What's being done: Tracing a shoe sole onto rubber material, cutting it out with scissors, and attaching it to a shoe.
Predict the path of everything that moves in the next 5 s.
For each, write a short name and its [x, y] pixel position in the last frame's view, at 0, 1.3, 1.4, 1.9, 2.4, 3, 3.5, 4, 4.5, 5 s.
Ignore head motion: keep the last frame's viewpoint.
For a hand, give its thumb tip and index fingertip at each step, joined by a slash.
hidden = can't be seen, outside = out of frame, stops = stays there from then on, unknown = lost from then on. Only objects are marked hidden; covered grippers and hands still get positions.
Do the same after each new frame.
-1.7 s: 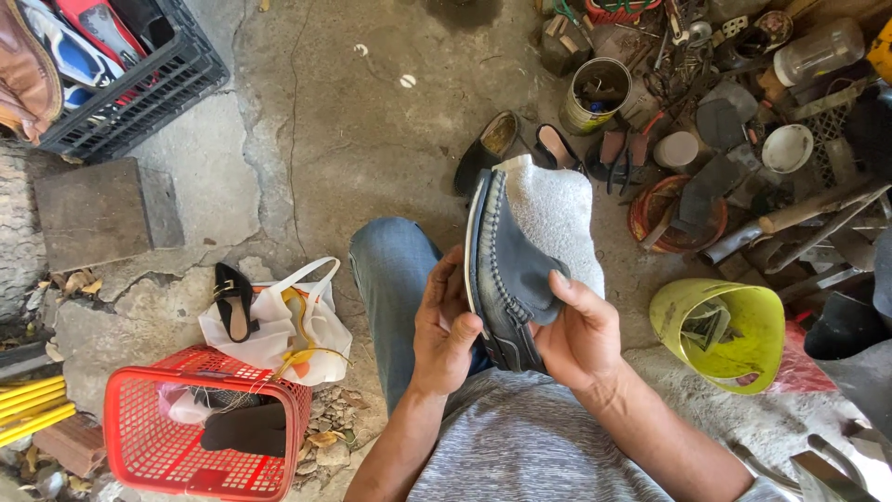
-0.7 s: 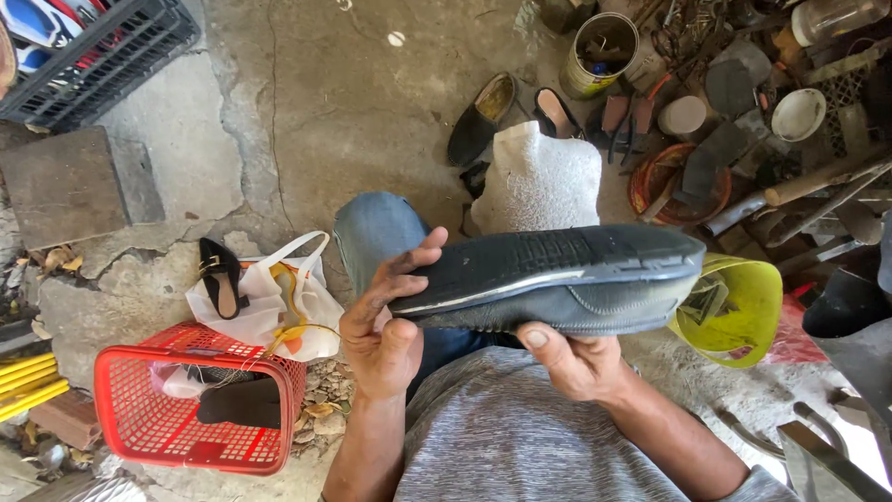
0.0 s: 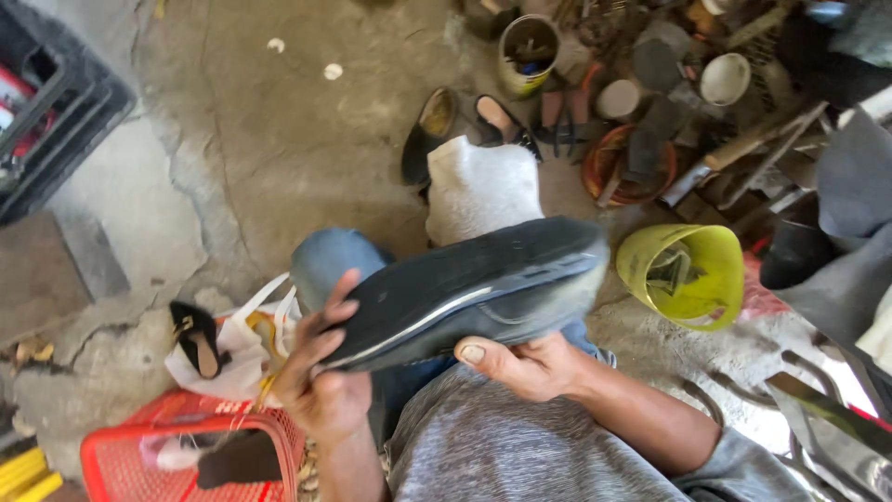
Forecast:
dark leather loafer with light stitching: [467, 296] [515, 212] [516, 212] [472, 265] [450, 300] [411, 260] [422, 232] [412, 226] [233, 281] [174, 259]
left hand: [330, 381]/[339, 338] [461, 346]/[411, 305] [458, 343]/[409, 302] [469, 351]/[399, 281] [457, 350]/[390, 279] [333, 313]/[356, 247] [396, 250]/[403, 239] [390, 254]/[393, 237] [186, 337]/[217, 293] [142, 315]/[173, 251]
right hand: [468, 343]/[458, 337] [608, 185]/[565, 144] [608, 184]/[578, 163] [492, 315]/[501, 213] [479, 328]/[474, 315] [424, 372]/[449, 359] [420, 316]/[421, 307] [412, 318]/[408, 298] [486, 176]/[490, 175] [422, 150]/[423, 145]

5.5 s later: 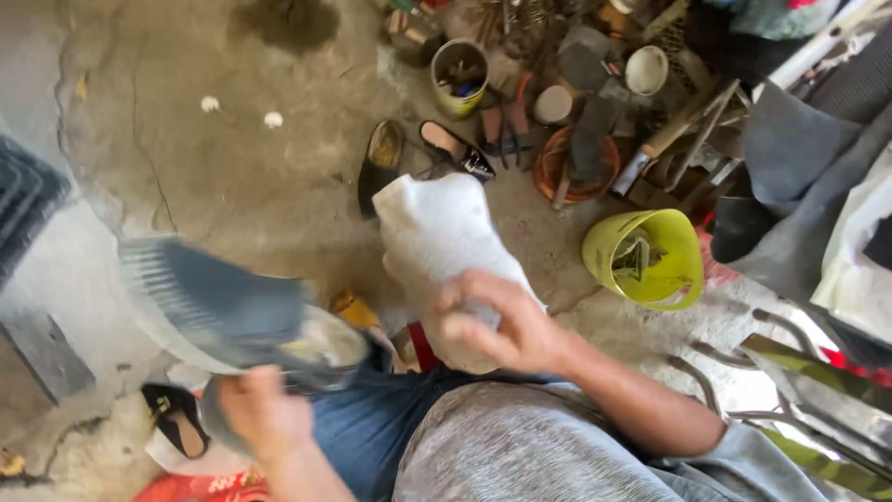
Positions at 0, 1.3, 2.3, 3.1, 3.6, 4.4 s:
dark leather loafer with light stitching: [244, 318] [573, 239] [252, 431] [383, 369] [417, 352] [443, 298]
off-white towel: [449, 258] [458, 260] [331, 353] stops
left hand: [291, 350]/[248, 327] [379, 288]/[385, 273] outside/[181, 440] [434, 479]/[393, 451] [368, 485]/[354, 452] outside/[285, 487]
right hand: [445, 326]/[436, 307] [621, 264]/[638, 257] [354, 414]/[326, 413] [399, 305]/[407, 305] [432, 349]/[454, 345] [445, 291]/[421, 227]

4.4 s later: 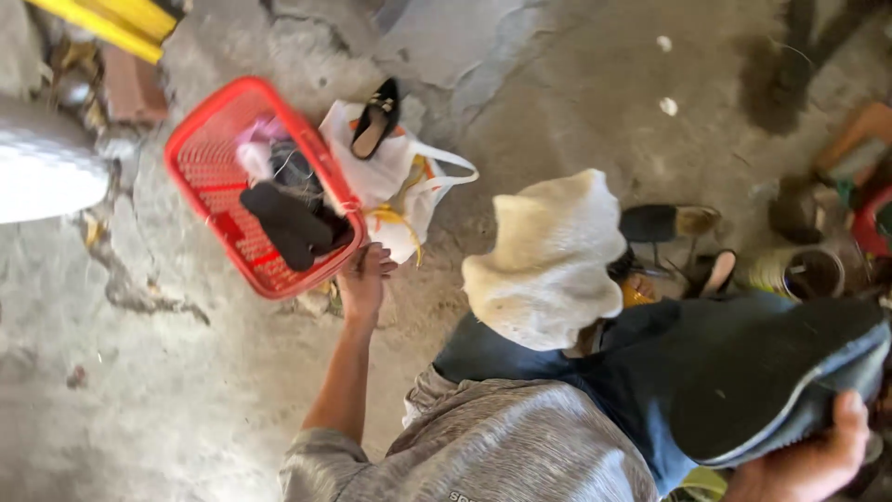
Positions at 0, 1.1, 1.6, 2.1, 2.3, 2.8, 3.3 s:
dark leather loafer with light stitching: [780, 383] hidden [798, 337] [777, 334] [765, 332] [765, 342] [774, 346]
black pointed shoe with gold buckle: [375, 119] [375, 119] [378, 114] [383, 149] [382, 161] [384, 169] [280, 59]
left hand: [376, 248]/[385, 248] [381, 150]/[358, 117] [384, 151]/[357, 140] [397, 190]/[365, 173] [387, 201]/[362, 188] [404, 203]/[366, 191] [415, 215]/[382, 175]

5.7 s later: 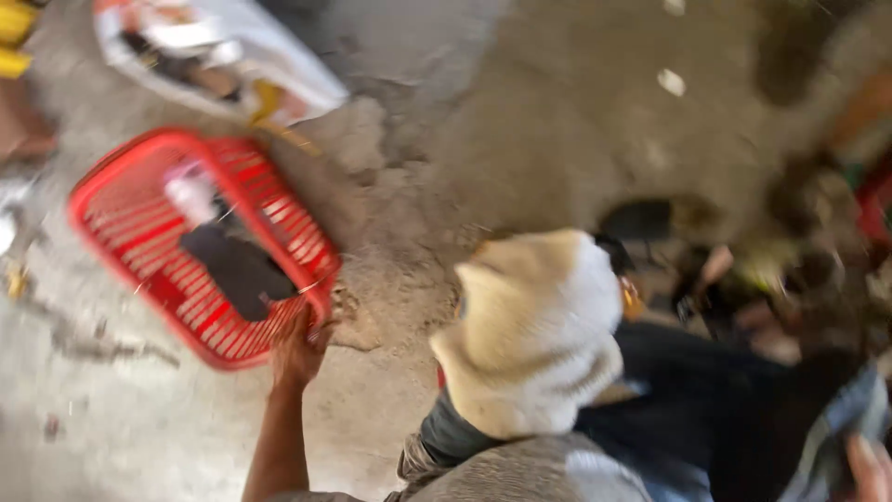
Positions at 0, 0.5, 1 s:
dark leather loafer with light stitching: [833, 425] [787, 486] [784, 482]
red plastic basket: [205, 248] [240, 329] [275, 373]
left hand: [334, 324]/[310, 301] [349, 371]/[338, 365] [340, 370]/[335, 365]
right hand: [874, 417]/[874, 413] [825, 501]/outside [807, 492]/outside

